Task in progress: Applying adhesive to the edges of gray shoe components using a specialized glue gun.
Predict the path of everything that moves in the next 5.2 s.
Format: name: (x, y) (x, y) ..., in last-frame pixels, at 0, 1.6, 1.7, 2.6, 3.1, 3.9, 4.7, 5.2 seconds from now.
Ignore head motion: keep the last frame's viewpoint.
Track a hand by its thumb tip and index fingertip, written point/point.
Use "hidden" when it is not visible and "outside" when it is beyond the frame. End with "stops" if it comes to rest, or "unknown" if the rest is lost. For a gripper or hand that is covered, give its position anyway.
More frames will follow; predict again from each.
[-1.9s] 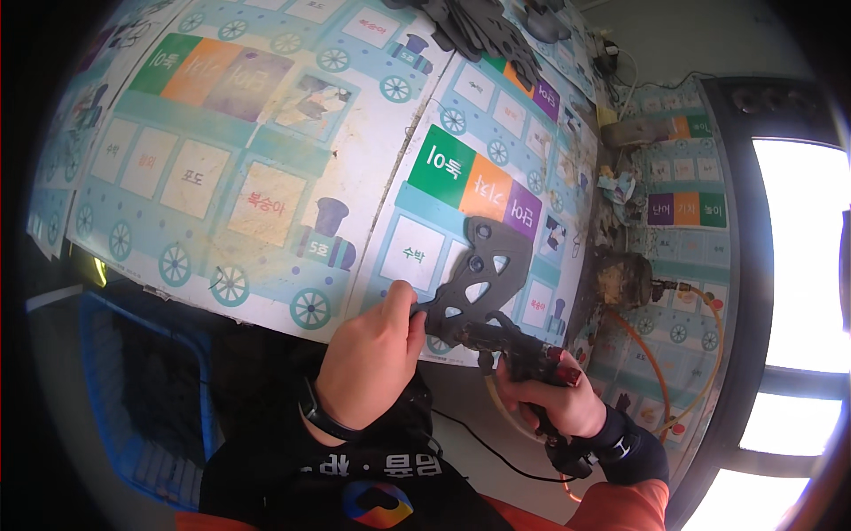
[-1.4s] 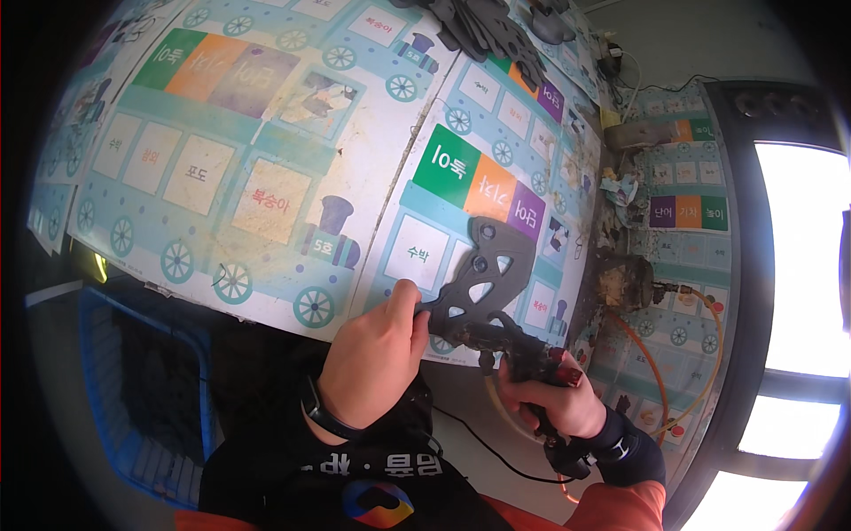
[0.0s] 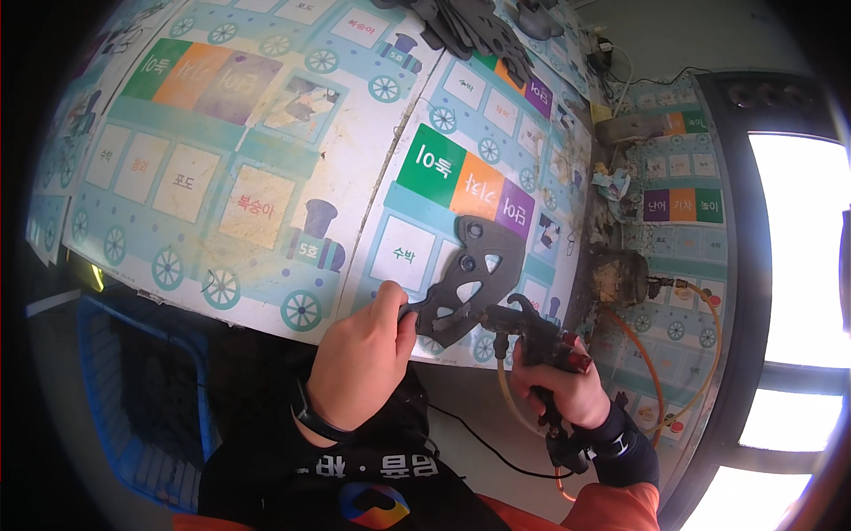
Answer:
black and red glue spray gun: (543, 342) (573, 298) (573, 298) (562, 287) (556, 294) (559, 317) (543, 318) (537, 333)
right hand: (520, 373)/(517, 358) (552, 326)/(548, 312) (552, 325)/(548, 312) (542, 317)/(538, 307) (535, 324)/(533, 314) (537, 343)/(535, 334) (520, 350)/(520, 343) (514, 362)/(512, 351)

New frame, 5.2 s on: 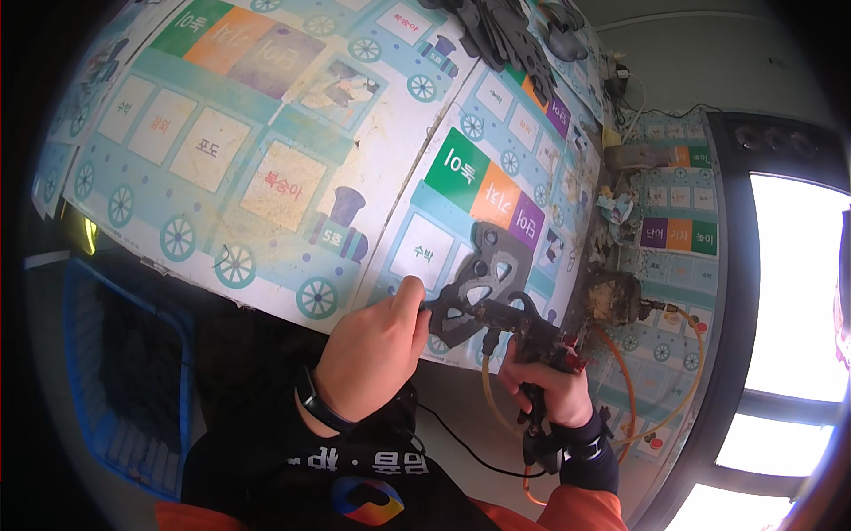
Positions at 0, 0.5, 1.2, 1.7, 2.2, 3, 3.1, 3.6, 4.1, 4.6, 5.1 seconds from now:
black and red glue spray gun: (540, 341) (539, 353) (527, 348) (528, 373) (537, 309) (524, 296) (525, 295) (524, 294) (521, 295) (515, 292) (512, 293)
gray shoe piece with cutouts: (484, 280) (484, 281) (483, 283) (485, 287) (307, 68) hidden hidden hidden hidden hidden hidden
right hand: (515, 367)/(514, 357) (519, 380)/(516, 374) (504, 379)/(501, 374) (510, 402)/(503, 380) (526, 321)/(536, 310) (504, 296)/(532, 302) (500, 296)/(532, 300) (491, 297)/(531, 297) (492, 297)/(532, 296) (504, 312)/(527, 295) (498, 315)/(524, 301)

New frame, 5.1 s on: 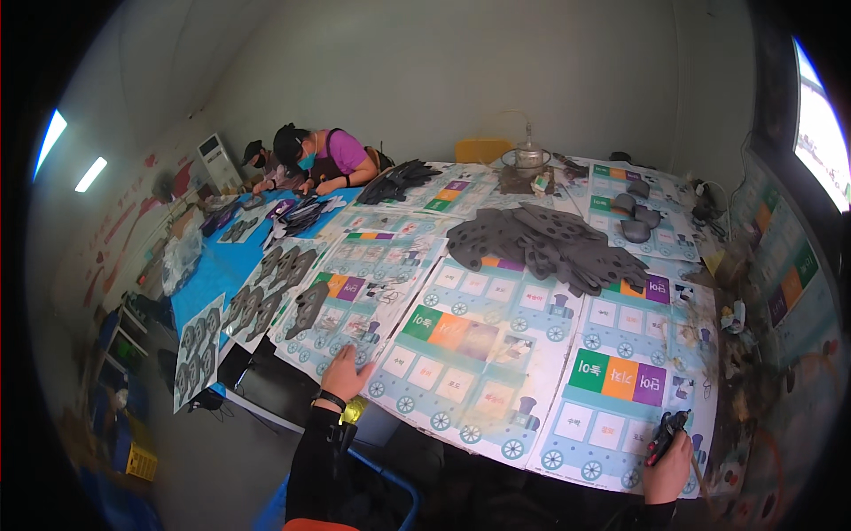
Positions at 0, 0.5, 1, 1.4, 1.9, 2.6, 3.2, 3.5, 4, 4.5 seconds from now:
black and red glue spray gun: (666, 435) (657, 437) (656, 434) (660, 433) (715, 420) (744, 402) (662, 472) (648, 473) (647, 476) (639, 477)
gray shoe piece with cutouts: hidden hidden hidden (629, 271) (639, 414) (630, 424) (616, 429) stops
left hand: (368, 364)/(351, 344) (397, 341)/(383, 325) (608, 277)/(603, 272) (629, 248)/(618, 249) (643, 397)/(649, 359) (595, 459)/(599, 439) (571, 465)/(568, 458) stops
right hand: (659, 456)/(676, 437) (644, 460)/(668, 443) (643, 453)/(667, 440) (648, 448)/(675, 432) (703, 429)/(709, 421) (736, 420)/(732, 393) (645, 496)/(638, 481) (632, 497)/(626, 484) (633, 502)/(626, 489) (622, 503)/(617, 492)

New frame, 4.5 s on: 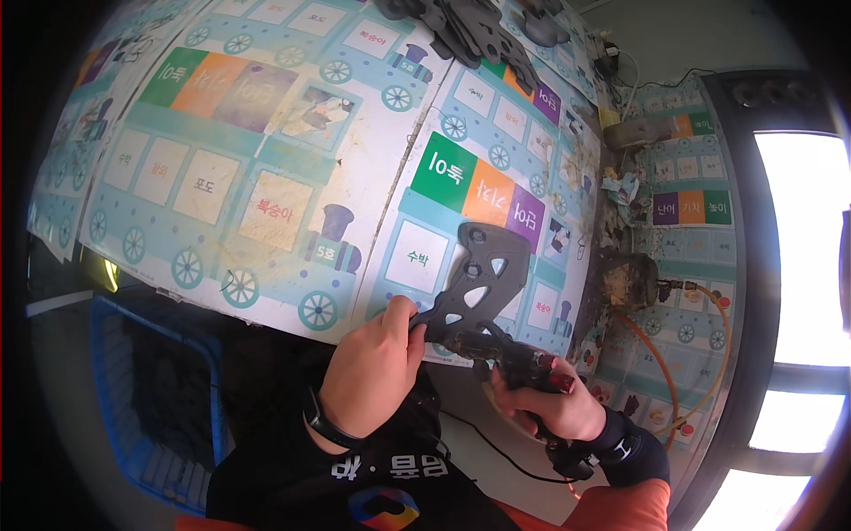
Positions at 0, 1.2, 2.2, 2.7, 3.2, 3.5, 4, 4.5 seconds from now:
black and red glue spray gun: (525, 365) (532, 361) (541, 353) (554, 340) (564, 324) (570, 314) (577, 298) (573, 290)
right hand: (508, 403)/(493, 381) (516, 397)/(502, 377) (522, 387)/(514, 370) (533, 370)/(526, 355) (541, 356)/(537, 343) (550, 345)/(545, 333) (559, 329)/(556, 317) (554, 324)/(551, 312)

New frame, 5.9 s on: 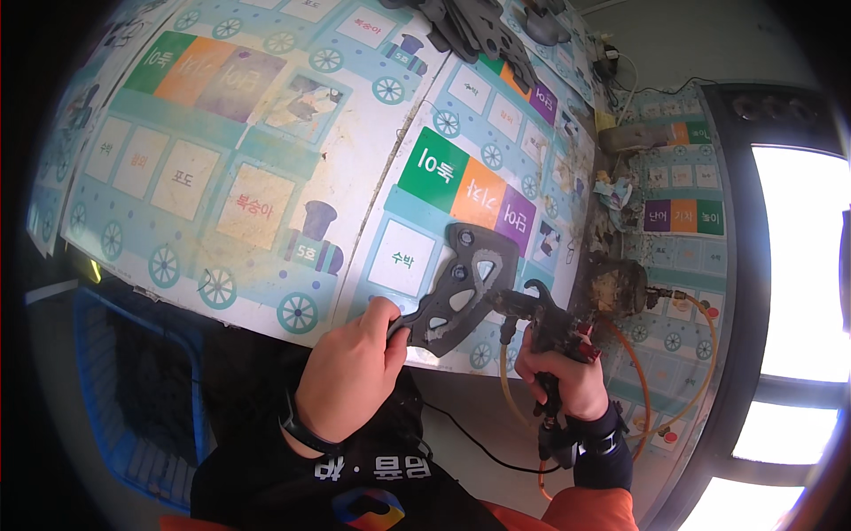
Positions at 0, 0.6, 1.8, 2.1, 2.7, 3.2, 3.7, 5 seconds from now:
black and red glue spray gun: (555, 328) (541, 332) (529, 348) (531, 357) (516, 355) (515, 379) (528, 301) (515, 292)
gray shoe piece with cutouts: hidden hidden (466, 287) (465, 288) (465, 287) (465, 287) (138, 43) hidden
right hand: (535, 357)/(531, 351) (515, 362)/(511, 353) (505, 379)/(503, 371) (509, 386)/(506, 376) (493, 386)/(491, 381) (495, 409)/(484, 395) (517, 323)/(534, 299) (498, 303)/(525, 290)

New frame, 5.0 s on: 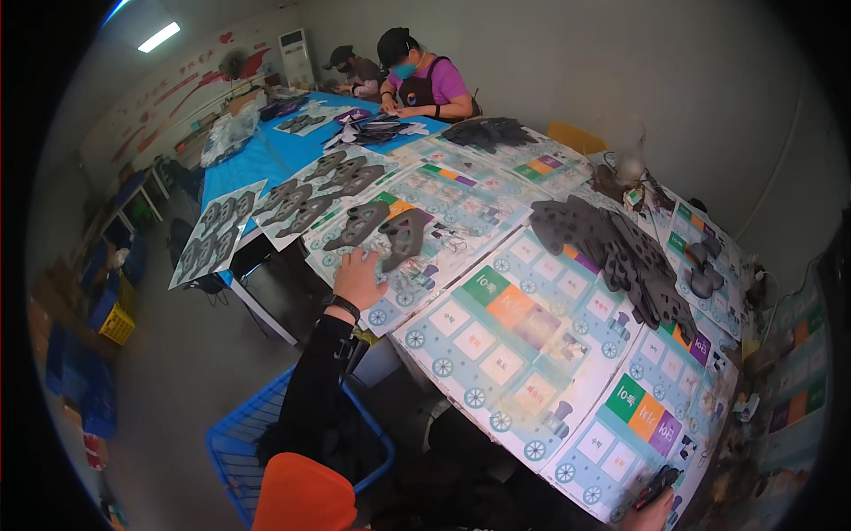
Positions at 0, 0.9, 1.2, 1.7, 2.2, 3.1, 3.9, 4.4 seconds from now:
black and red glue spray gun: (656, 487) (656, 486) (656, 486) (657, 486) (656, 485) (649, 487) (643, 485) (747, 503)
gray shoe piece with cutouts: (403, 235) (395, 234) (384, 243) stops
gray shoe piece with cutouts: hidden hidden hidden hidden hidden hidden (673, 296) (652, 462)
left hand: (378, 278)/(368, 251) (362, 257)/(360, 261) (351, 255)/(345, 250) (408, 319)/(410, 288) (409, 312)/(406, 294) (520, 313)/(514, 282) (665, 300)/(661, 299) (661, 415)/(673, 413)
right hand: (642, 493)/(664, 487) (639, 491)/(666, 486) (639, 492)/(665, 486) (637, 489)/(663, 488) (642, 490)/(665, 486) (634, 504)/(657, 492) (621, 502)/(649, 493) (730, 514)/(737, 496)

